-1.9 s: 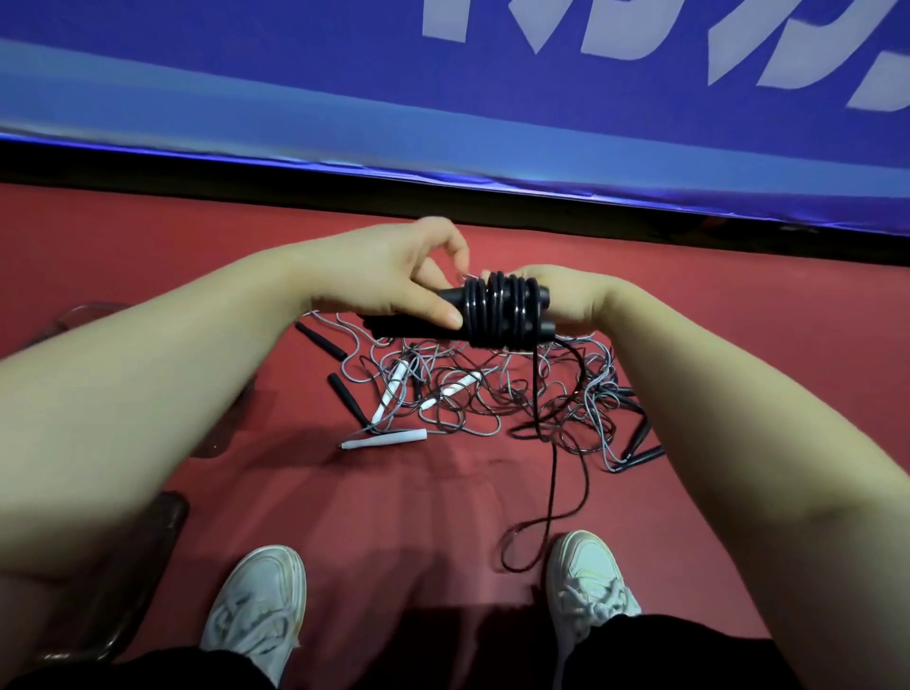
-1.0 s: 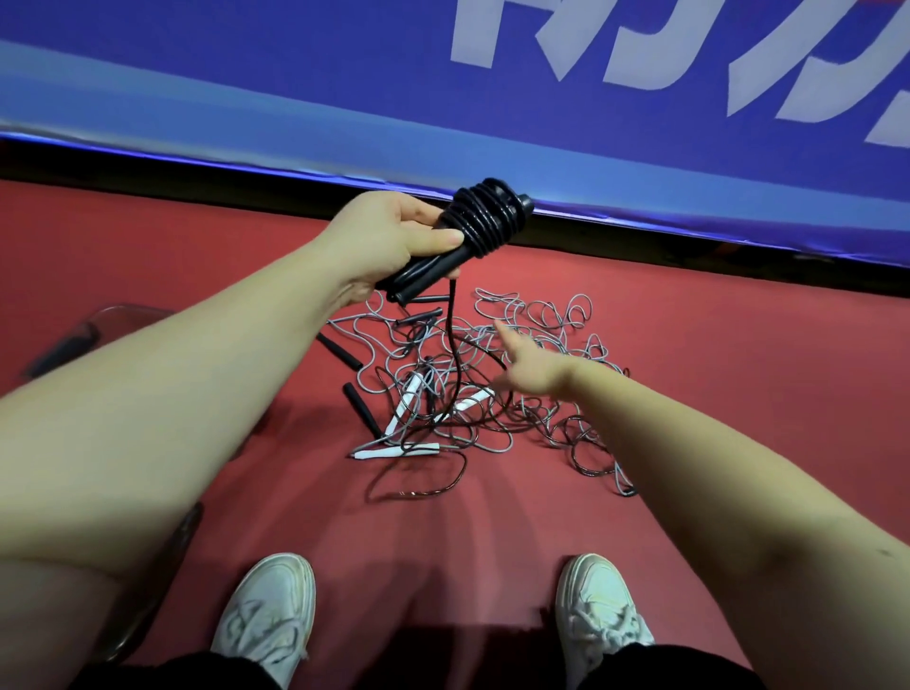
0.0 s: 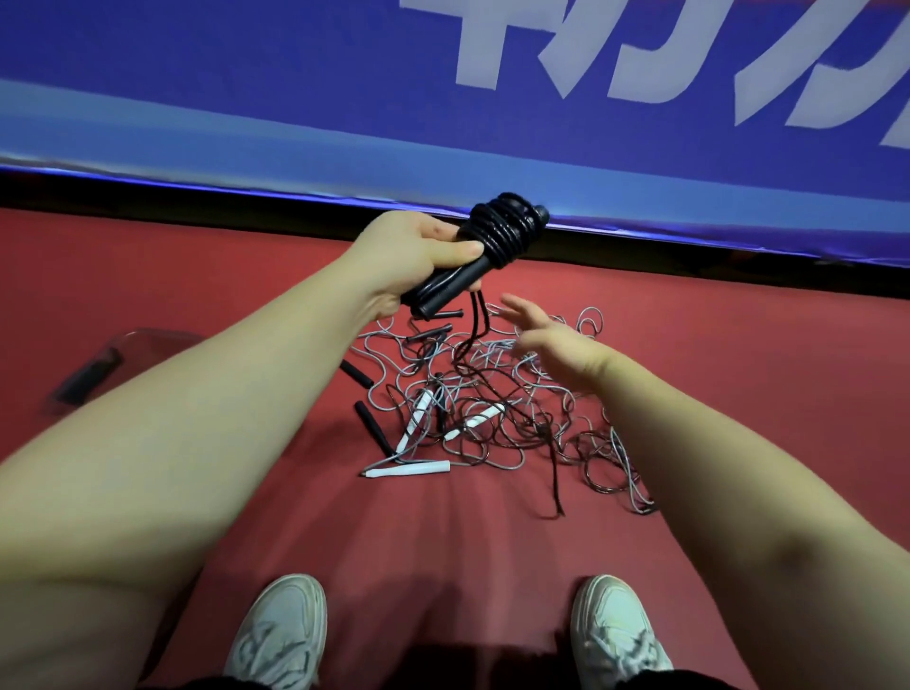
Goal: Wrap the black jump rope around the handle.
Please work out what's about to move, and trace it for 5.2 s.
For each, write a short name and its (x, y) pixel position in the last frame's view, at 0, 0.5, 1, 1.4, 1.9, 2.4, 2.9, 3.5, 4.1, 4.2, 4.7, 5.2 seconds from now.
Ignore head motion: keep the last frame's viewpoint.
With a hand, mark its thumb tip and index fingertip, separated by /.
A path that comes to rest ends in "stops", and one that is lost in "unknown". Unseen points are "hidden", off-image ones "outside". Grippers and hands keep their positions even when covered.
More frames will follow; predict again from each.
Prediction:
black jump rope: (488, 245) (426, 273) (442, 287) (438, 219) (455, 230) (443, 258) (472, 347) (533, 285) (458, 240) (450, 250) (446, 286) (490, 372)
left hand: (477, 253)/(482, 250) (424, 284)/(405, 263) (440, 298)/(435, 280) (422, 237)/(432, 220) (430, 245)/(450, 218) (422, 273)/(420, 243) (446, 348)/(439, 333) (490, 304)/(492, 304) (429, 268)/(434, 260) (423, 273)/(428, 269) (423, 299)/(420, 284) (447, 361)/(459, 344)
right hand: (506, 362)/(492, 307) (450, 314)/(457, 319) (461, 294)/(467, 273) (476, 288)/(465, 264) (445, 328)/(432, 308) (451, 314)/(455, 320) (462, 290)/(458, 283) (531, 298)/(536, 302) (470, 297)/(450, 310) (464, 300)/(443, 314) (455, 293)/(448, 327) (481, 308)/(501, 342)

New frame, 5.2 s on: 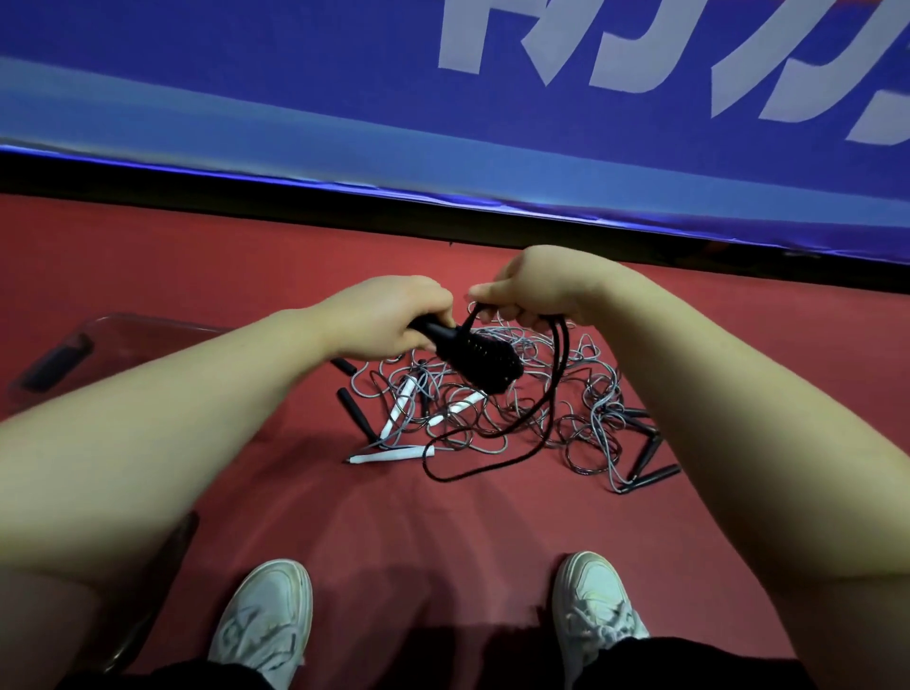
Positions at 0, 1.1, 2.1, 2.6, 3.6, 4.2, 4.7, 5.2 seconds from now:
black jump rope: (475, 353) (500, 231) (460, 304) (509, 373) (477, 226) (461, 251) (446, 281) (477, 337)
left hand: (432, 343)/(444, 325) (458, 251)/(478, 216) (424, 299)/(427, 280) (477, 355)/(492, 318) (431, 232)/(433, 215) (422, 246)/(413, 236) (422, 280)/(419, 264) (444, 316)/(455, 293)
right hand: (465, 288)/(485, 322) (468, 297)/(445, 285) (456, 259)/(484, 280) (496, 289)/(534, 306) (457, 267)/(438, 288) (443, 287)/(438, 317) (447, 313)/(431, 325) (494, 282)/(493, 301)

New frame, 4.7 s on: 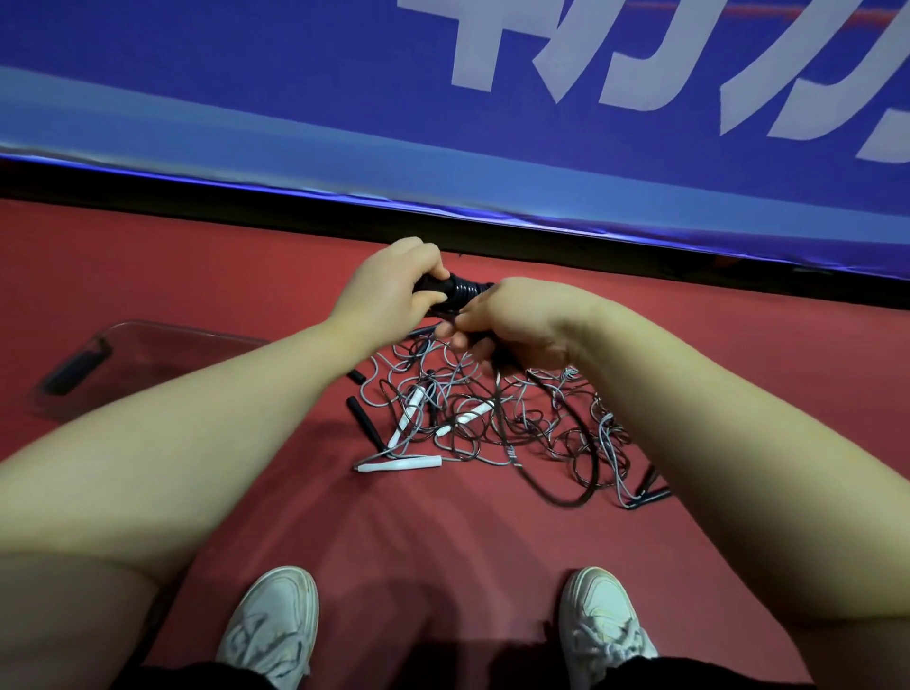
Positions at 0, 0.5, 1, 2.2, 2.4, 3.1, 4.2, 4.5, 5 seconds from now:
black jump rope: (459, 294) (490, 350) (518, 355) (572, 298) (576, 239) (498, 250) (528, 322) (513, 287) (506, 251)
left hand: (436, 293)/(434, 277) (457, 328)/(468, 306) (487, 328)/(515, 312) (513, 283)/(534, 273) (510, 253)/(524, 237) (451, 239)/(445, 229) (482, 275)/(494, 251) (476, 214)/(470, 203) (536, 297)/(512, 204)
right hand: (460, 325)/(445, 337) (507, 296)/(506, 315) (546, 284)/(530, 298) unknown

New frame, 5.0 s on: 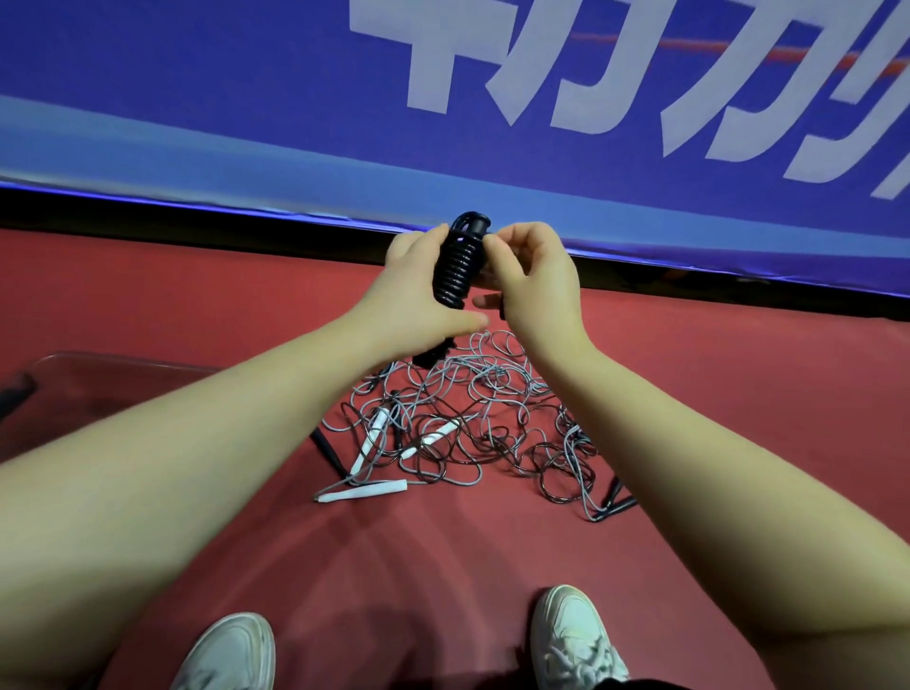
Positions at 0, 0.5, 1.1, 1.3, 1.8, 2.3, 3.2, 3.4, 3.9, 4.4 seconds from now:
black jump rope: (455, 275) (439, 277) (421, 262) (425, 248) (435, 258) (452, 268) (442, 264) (427, 263) (436, 280) (449, 292)
left hand: (487, 320)/(460, 227) (441, 318)/(455, 214) (422, 305)/(432, 223) (440, 287)/(437, 205) (436, 295)/(448, 199) (458, 297)/(479, 208) (444, 267)/(442, 205) (433, 247)/(418, 192) (435, 301)/(451, 227) (450, 312)/(463, 237)
right hand: (490, 236)/(495, 242) (502, 232)/(498, 237) (498, 265)/(499, 269) (533, 228)/(528, 235) (454, 260)/(466, 259) (491, 239)/(515, 253) (522, 175)/(524, 181) (488, 188)/(490, 186) (478, 224)/(480, 233) (495, 240)/(490, 245)

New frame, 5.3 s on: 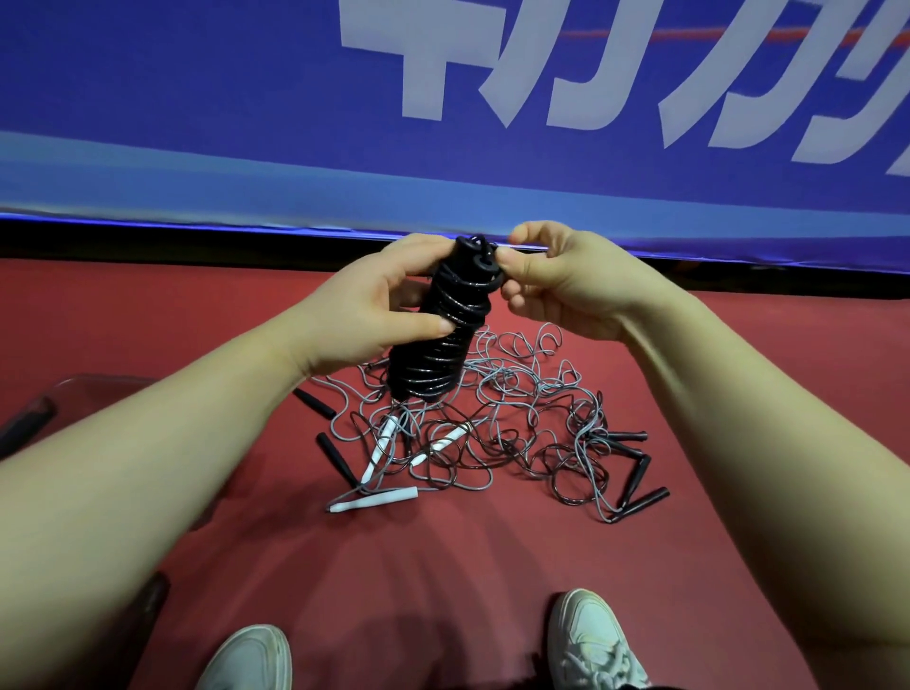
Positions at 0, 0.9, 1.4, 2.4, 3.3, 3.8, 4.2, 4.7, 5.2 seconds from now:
black jump rope: (446, 316) (407, 324) (414, 323) (407, 314) (409, 305) (418, 318) (440, 302) (458, 304) (630, 352)
left hand: (456, 334)/(483, 256) (412, 321)/(445, 249) (452, 238)/(454, 238) (438, 216)/(463, 204) (432, 227)/(444, 208) (429, 309)/(461, 290) (445, 339)/(445, 302) (473, 328)/(460, 297) (608, 367)/(615, 354)
right hand: (492, 257)/(507, 240) (463, 253)/(479, 258) (457, 239)/(481, 244) (456, 244)/(457, 225) (450, 251)/(452, 237) (462, 262)/(456, 248) (471, 253)/(476, 236) (466, 271)/(464, 280) (633, 309)/(624, 313)

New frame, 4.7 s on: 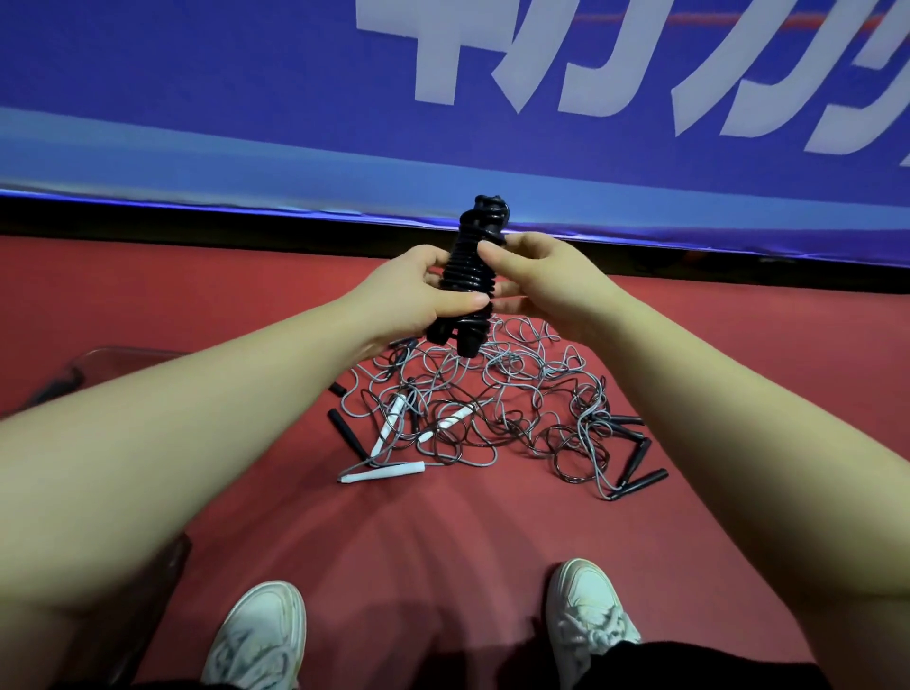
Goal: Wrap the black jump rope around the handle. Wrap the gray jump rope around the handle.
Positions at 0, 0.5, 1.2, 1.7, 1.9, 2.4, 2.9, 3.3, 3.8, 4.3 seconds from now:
black jump rope: (469, 276) (627, 319) (699, 516) (680, 571) (679, 570) (673, 563) stops
gray jump rope with black handles: (603, 454) (603, 454) (603, 454) (603, 454) (603, 454) (600, 447) (600, 407) (572, 309) (503, 283) (433, 251)
left hand: (483, 299)/(471, 271) (609, 336)/(616, 323) (701, 526)/(693, 517) (673, 572)/(676, 575) (652, 538)/(646, 542) (568, 466)/(573, 467) (575, 422)/(566, 414) (577, 299)/(572, 289) (523, 220)/(533, 242) (400, 237)/(411, 239)
right hand: (478, 244)/(476, 254) (635, 281)/(626, 286) (702, 490)/(701, 490) (685, 545)/(679, 541) (680, 534)/(679, 531) (588, 479)/(605, 476) (596, 389)/(611, 394) (586, 245)/(595, 246) (534, 339)/(559, 298) (577, 172)/(562, 180)

